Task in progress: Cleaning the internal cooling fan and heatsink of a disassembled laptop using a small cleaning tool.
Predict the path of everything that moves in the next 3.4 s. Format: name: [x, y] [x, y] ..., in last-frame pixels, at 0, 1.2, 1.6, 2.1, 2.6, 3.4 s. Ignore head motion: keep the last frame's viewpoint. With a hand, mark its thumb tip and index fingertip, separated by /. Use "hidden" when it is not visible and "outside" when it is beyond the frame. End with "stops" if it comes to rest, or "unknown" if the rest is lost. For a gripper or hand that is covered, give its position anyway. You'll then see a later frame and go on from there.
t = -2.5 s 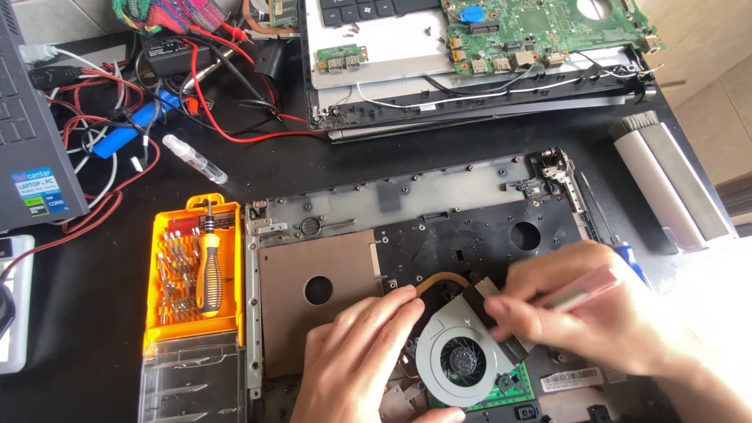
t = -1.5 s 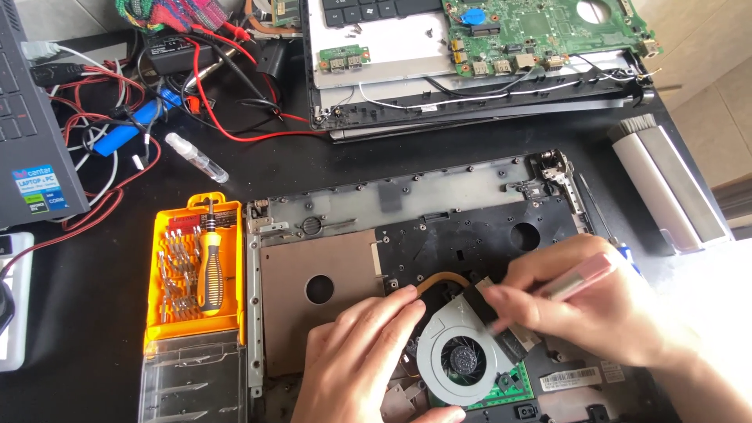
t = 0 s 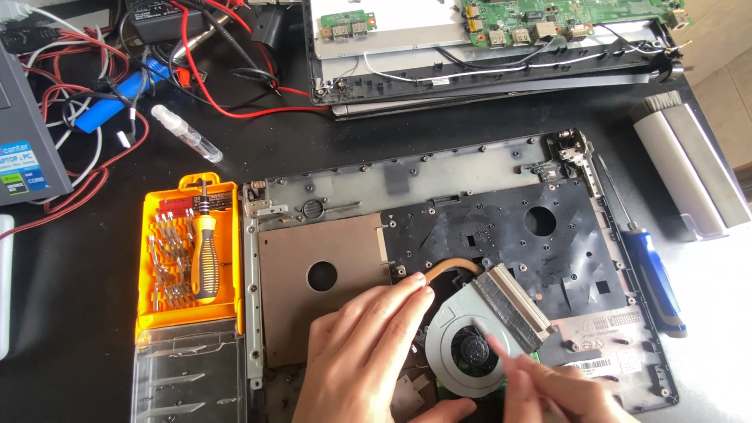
pink pen-shaped cleaning brush: [519, 381] [507, 383] [503, 381] [506, 394] [513, 387] [522, 405]
right hand: [518, 376]/[513, 367] [502, 374]/[497, 365] [501, 372]/[492, 368] [498, 377]/[495, 394] [507, 371]/[496, 384] [505, 383]/[500, 403]

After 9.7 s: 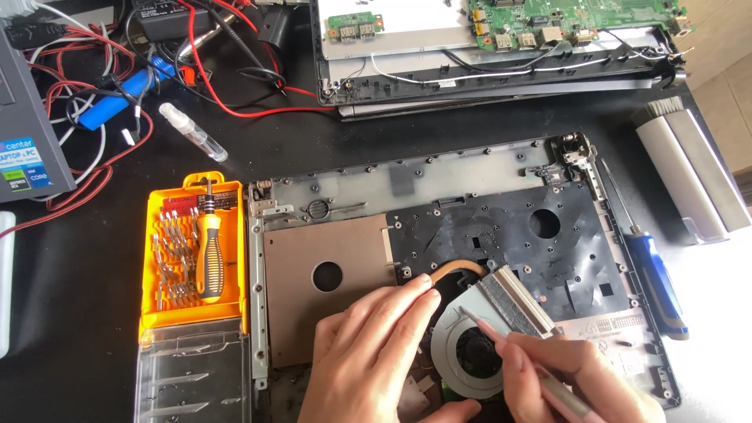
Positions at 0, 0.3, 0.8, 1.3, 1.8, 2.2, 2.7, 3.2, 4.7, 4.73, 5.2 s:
pink pen-shaped cleaning brush: [531, 369] [531, 370] [530, 368] [529, 364] [527, 365] [525, 375] [526, 377] [550, 371] [540, 385] [541, 381] [540, 398]
right hand: [511, 358]/[497, 360] [509, 349]/[497, 356] [503, 354]/[490, 351] [503, 346]/[492, 354] [506, 352]/[489, 355] [506, 354]/[492, 360] [502, 359]/[489, 366] [509, 349]/[503, 353] [511, 358]/[491, 382] [510, 356]/[491, 377] [498, 367]/[482, 387]

